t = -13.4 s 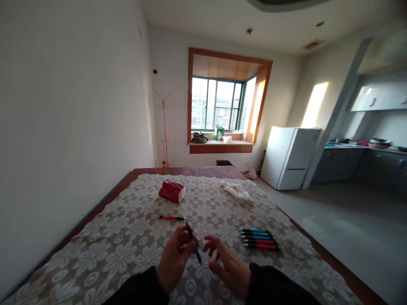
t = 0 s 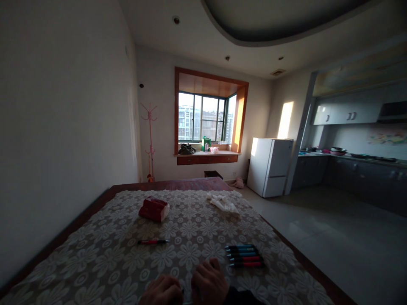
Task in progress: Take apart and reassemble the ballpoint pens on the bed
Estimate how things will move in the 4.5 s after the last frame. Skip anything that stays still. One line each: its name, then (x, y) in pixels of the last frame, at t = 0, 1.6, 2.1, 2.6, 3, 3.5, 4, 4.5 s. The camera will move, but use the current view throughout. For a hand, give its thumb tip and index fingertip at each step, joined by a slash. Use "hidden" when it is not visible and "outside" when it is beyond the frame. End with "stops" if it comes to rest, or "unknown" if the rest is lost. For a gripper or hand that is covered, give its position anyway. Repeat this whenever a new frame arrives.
blue ballpoint pen barrel: hidden hidden hidden hidden (185, 294) (162, 278) (162, 282) hidden
thin pen ink refill: hidden hidden hidden outside outside outside outside (186, 295)
right hand: (191, 283)/(195, 284) (185, 285)/(192, 286) (187, 284)/(191, 291) (187, 284)/(186, 285) (189, 294)/(187, 293) (190, 292)/(186, 294) (193, 282)/(191, 288) (200, 291)/(195, 290)

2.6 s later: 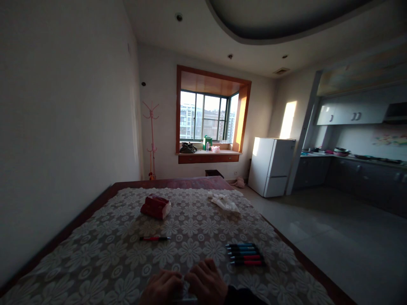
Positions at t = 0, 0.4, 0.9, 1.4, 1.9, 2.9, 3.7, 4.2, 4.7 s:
blue ballpoint pen barrel: hidden (185, 288) (164, 272) (163, 276) hidden hidden (169, 296) (179, 296) outside
thin pen ink refill: (189, 299) (189, 299) (189, 299) (189, 299) (187, 289) (189, 287) (196, 263) stops
left hand: (175, 289)/(182, 289) (183, 292)/(186, 278) (165, 268)/(169, 270) (167, 271)/(176, 266) (173, 301)/(177, 293) (179, 295)/(179, 297) (177, 292)/(179, 284) outside/(191, 286) outside/(192, 304)
right hand: (188, 279)/(187, 280) (189, 289)/(188, 287) (190, 287)/(187, 288) (194, 277)/(191, 283) (200, 286)/(196, 285) (197, 291)/(188, 286) (198, 267)/(198, 266) stops

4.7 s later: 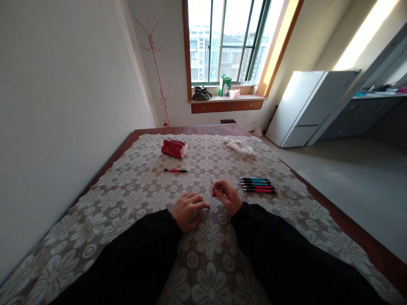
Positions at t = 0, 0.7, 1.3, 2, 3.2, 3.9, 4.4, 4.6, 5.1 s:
blue ballpoint pen barrel: (196, 213) (198, 209) (196, 208) (195, 206) (193, 203) (198, 202) (200, 205) stops
thin pen ink refill: (214, 187) (213, 187) (213, 190) (212, 193) (210, 194) (212, 194) (212, 197) (211, 198) (205, 204)
left hand: (202, 211)/(210, 209) (203, 210)/(207, 207) (204, 207)/(205, 207) (203, 204)/(204, 203) (203, 201)/(201, 199) (199, 202)/(205, 199) (202, 204)/(205, 205) stops
right hand: (214, 190)/(214, 190) (213, 191)/(214, 190) (211, 195)/(213, 192) (210, 197)/(214, 193) (211, 194)/(212, 192) (215, 193)/(215, 191) (215, 196)/(214, 193) (212, 198)/(212, 196) (202, 207)/(202, 201)

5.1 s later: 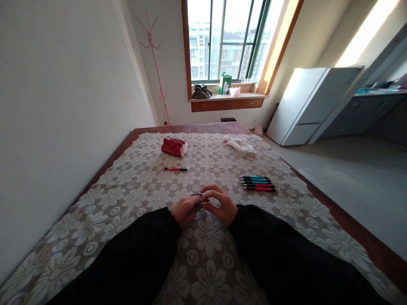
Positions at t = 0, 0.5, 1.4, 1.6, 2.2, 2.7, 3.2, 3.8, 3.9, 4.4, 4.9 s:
blue ballpoint pen barrel: (199, 204) (199, 205) (190, 199) (190, 200) (193, 199) stops
black pen grip and tip section: hidden hidden (201, 195) (202, 195) (217, 191) (219, 187) (217, 193) (216, 194) (216, 193) (217, 193) (213, 195)
thin pen ink refill: (205, 202) hidden hidden hidden (205, 193) (206, 194) (205, 195) stops
left hand: (204, 205)/(208, 204) (207, 206)/(208, 199) (197, 197)/(197, 199) (197, 197)/(197, 198) (199, 198)/(200, 197) (201, 199)/(200, 200) stops
right hand: (202, 205)/(202, 199) (205, 202)/(207, 204) (201, 201)/(200, 201) (199, 201)/(200, 200) (215, 187)/(219, 184) (220, 185)/(225, 183) (217, 190)/(221, 185) (215, 194)/(221, 188) (216, 194)/(221, 188) (217, 192)/(221, 185) (212, 198)/(216, 191)

